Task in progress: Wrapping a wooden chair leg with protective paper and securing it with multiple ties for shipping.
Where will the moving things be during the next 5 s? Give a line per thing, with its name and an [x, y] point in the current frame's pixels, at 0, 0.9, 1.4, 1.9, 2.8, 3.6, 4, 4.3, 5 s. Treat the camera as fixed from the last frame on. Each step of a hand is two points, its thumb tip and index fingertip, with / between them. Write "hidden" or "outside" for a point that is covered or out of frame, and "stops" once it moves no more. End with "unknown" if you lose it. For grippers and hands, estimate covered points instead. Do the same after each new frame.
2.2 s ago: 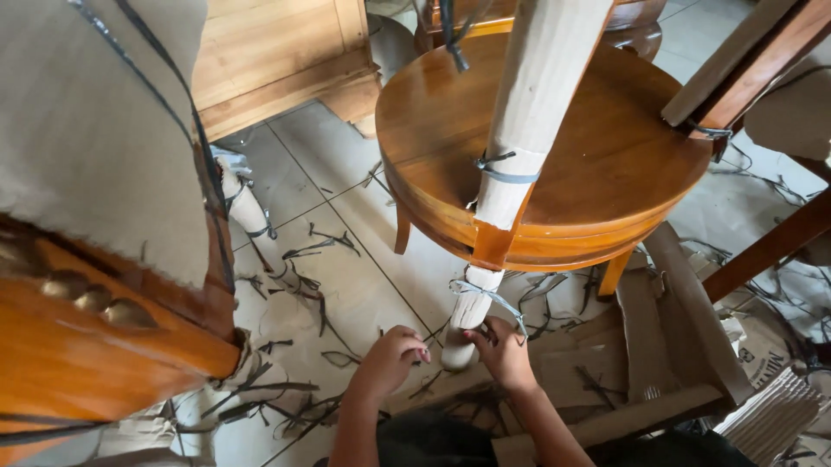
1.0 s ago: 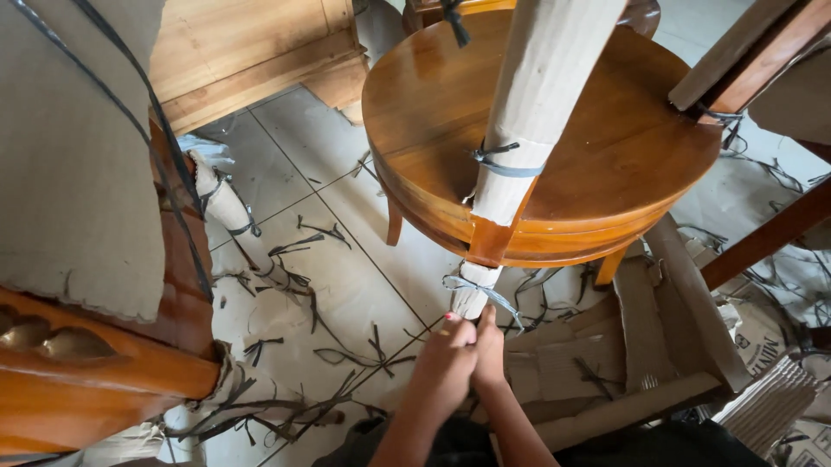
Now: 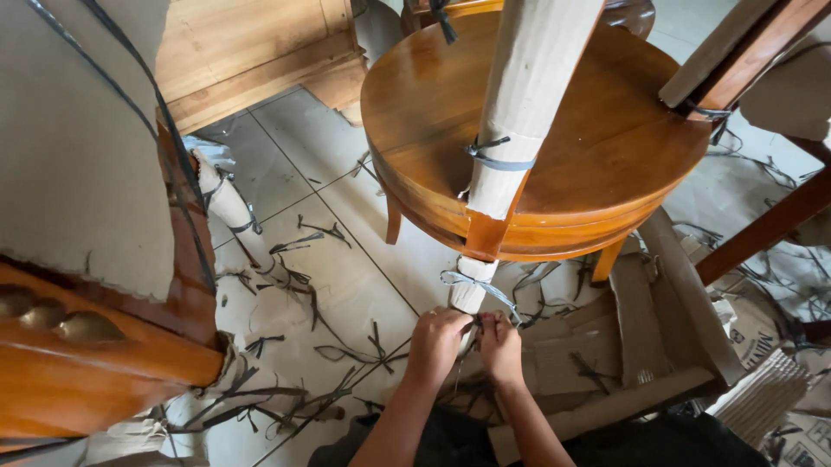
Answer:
dark plastic tie strip: [474, 323] [473, 334] [468, 322] [459, 313] [456, 329] [464, 319] [469, 324] stops
left hand: [456, 321]/[467, 326] [471, 323]/[478, 324] [461, 321]/[463, 328] [451, 318]/[447, 306] [428, 323]/[421, 322] [423, 301]/[418, 299] [465, 328]/[463, 330] [465, 331]/[469, 326] [469, 326]/[475, 323]
right hand: [489, 315]/[481, 329] [474, 350]/[471, 349] [478, 329]/[477, 324] [476, 330]/[465, 328] [473, 338]/[479, 339] [499, 335]/[489, 332] [472, 332]/[480, 337] [476, 333]/[477, 334] [475, 341]/[473, 333]

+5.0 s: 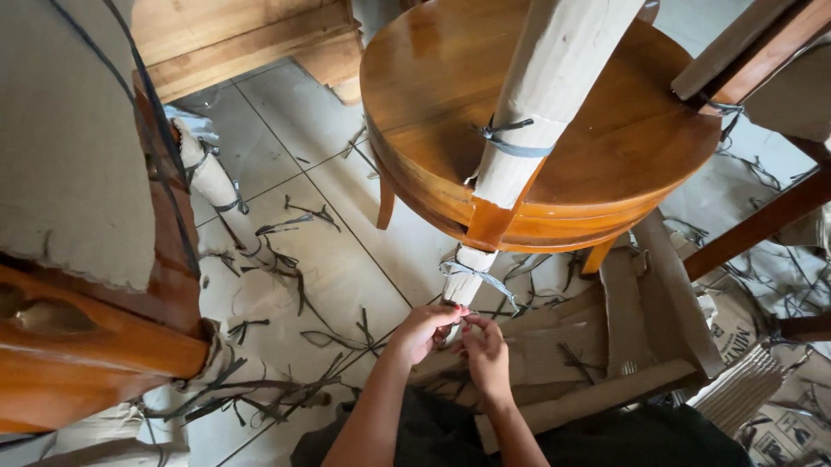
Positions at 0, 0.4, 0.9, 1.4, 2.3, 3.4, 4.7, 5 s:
left hand: [462, 314]/[468, 311] [459, 320]/[467, 316] [458, 314]/[455, 313] [456, 318]/[454, 314] [445, 315]/[452, 322] [455, 323]/[454, 311] [442, 321]/[441, 320] [439, 312]/[444, 312]

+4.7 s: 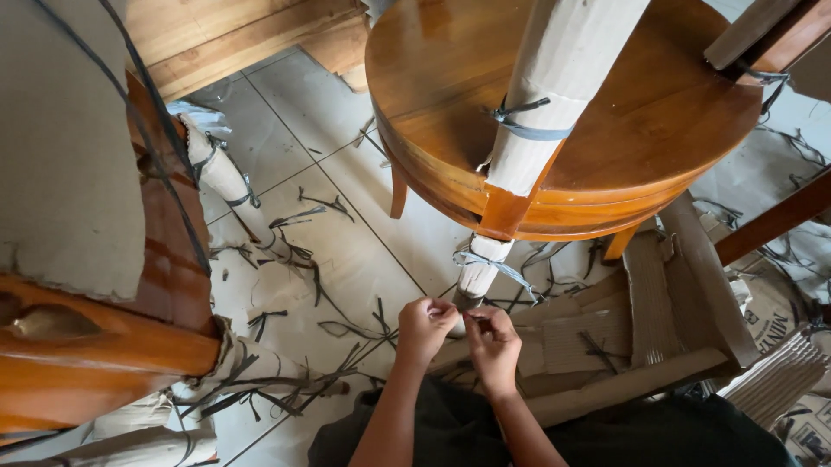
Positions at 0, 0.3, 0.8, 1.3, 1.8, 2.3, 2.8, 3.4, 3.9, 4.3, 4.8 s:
dark plastic tie strip: hidden hidden hidden hidden hidden hidden [494, 366] [499, 356] [518, 352] [498, 350] [549, 336]
left hand: [455, 312]/[454, 311] [451, 303]/[457, 303] [460, 303]/[464, 305] [454, 296]/[455, 296] [448, 284]/[447, 284] [462, 326]/[450, 319] [461, 343]/[451, 334] [463, 348]/[453, 336] [508, 345]/[510, 342] [458, 331]/[464, 330] [443, 329]/[443, 329]
right hand: [469, 318]/[470, 314] [468, 317]/[468, 314] [479, 310]/[485, 309] [477, 310]/[483, 312] [498, 307]/[499, 312] [516, 356]/[516, 346] [496, 362]/[499, 353] [511, 365]/[514, 360] [528, 371]/[527, 358] [541, 370]/[535, 370] [568, 352]/[567, 347]

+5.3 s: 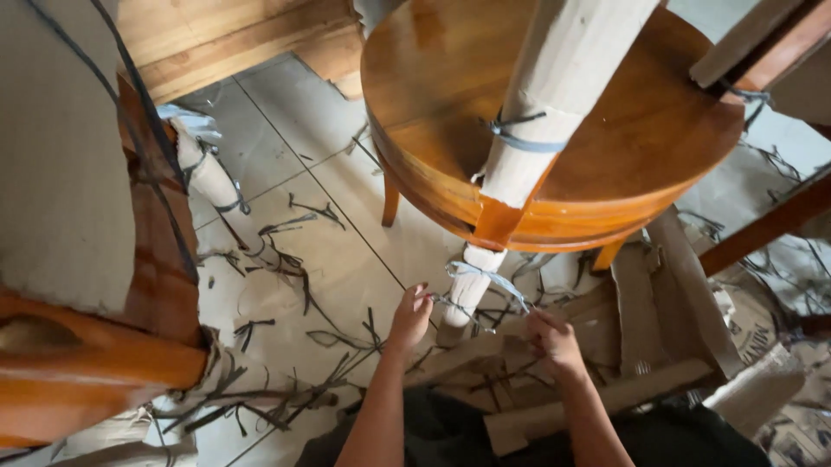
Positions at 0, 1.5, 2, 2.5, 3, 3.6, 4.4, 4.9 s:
dark plastic tie strip: [526, 324] [458, 349] [465, 347] [445, 337] [443, 327] [448, 337] [441, 339] [449, 336]
left hand: [430, 295]/[423, 286] [448, 342]/[458, 346] [452, 343]/[463, 338] [439, 331]/[452, 337] [435, 327]/[430, 327] [445, 338]/[444, 350] [409, 322]/[405, 315] [405, 313]/[399, 312]
right hand: [527, 317]/[524, 319] [458, 366]/[456, 360] [454, 357]/[464, 340] [454, 350]/[448, 340] [450, 353]/[441, 338] [457, 350]/[449, 348] [459, 357]/[457, 364] [489, 374]/[464, 349]

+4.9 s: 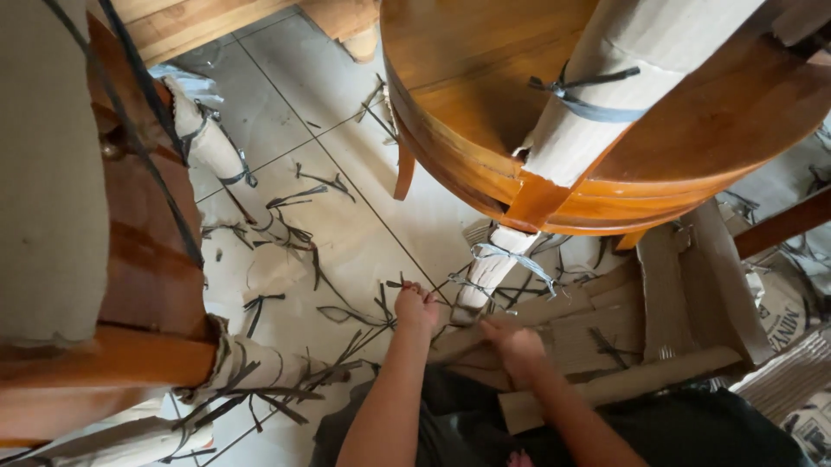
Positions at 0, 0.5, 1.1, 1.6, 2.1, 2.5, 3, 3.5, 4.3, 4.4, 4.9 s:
left hand: [416, 288]/[410, 286] [460, 317]/[457, 322] [467, 318]/[462, 313] [462, 319]/[464, 324] [468, 315]/[461, 321] [472, 316]/[467, 321] [471, 318]/[465, 320] [473, 317]/[460, 315] [468, 315]/[464, 320] [466, 317]/[464, 320] [465, 321]/[456, 312]
right hand: [501, 351]/[476, 325] [488, 331]/[477, 321] [486, 325]/[482, 323] [472, 322]/[464, 321] [480, 335]/[490, 333] [475, 327]/[474, 325] [513, 350]/[516, 342] [464, 330]/[474, 320] [472, 334]/[468, 323] [474, 333]/[469, 321] [473, 320]/[468, 315]

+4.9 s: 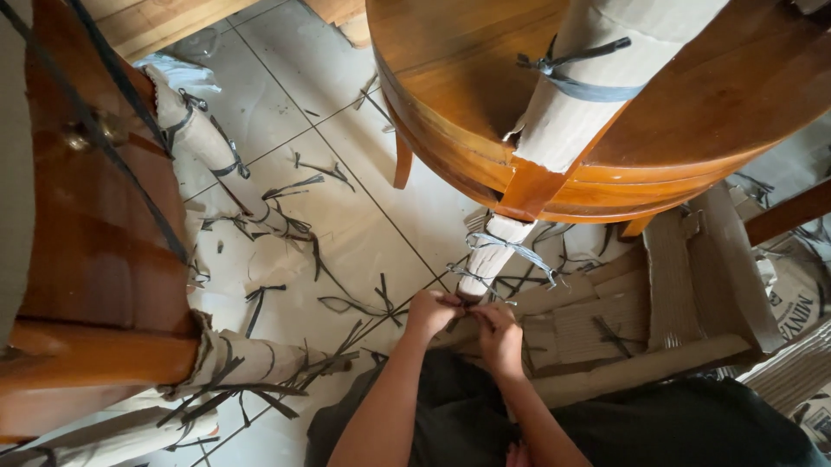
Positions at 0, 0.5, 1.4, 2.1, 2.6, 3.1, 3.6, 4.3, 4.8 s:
left hand: [468, 312]/[459, 303] [461, 311]/[460, 304] [457, 312]/[462, 305] [458, 311]/[459, 306] [461, 309]/[462, 309] [464, 314]/[461, 308] [460, 311]/[461, 307] [453, 309]/[450, 316] [447, 311]/[435, 323]
right hand: [476, 312]/[471, 307] [467, 307]/[470, 305] [469, 306]/[465, 302] [462, 310]/[478, 304] [470, 310]/[485, 302] [471, 313]/[497, 298] [464, 309]/[500, 300] [463, 312]/[468, 311] [461, 318]/[462, 316]

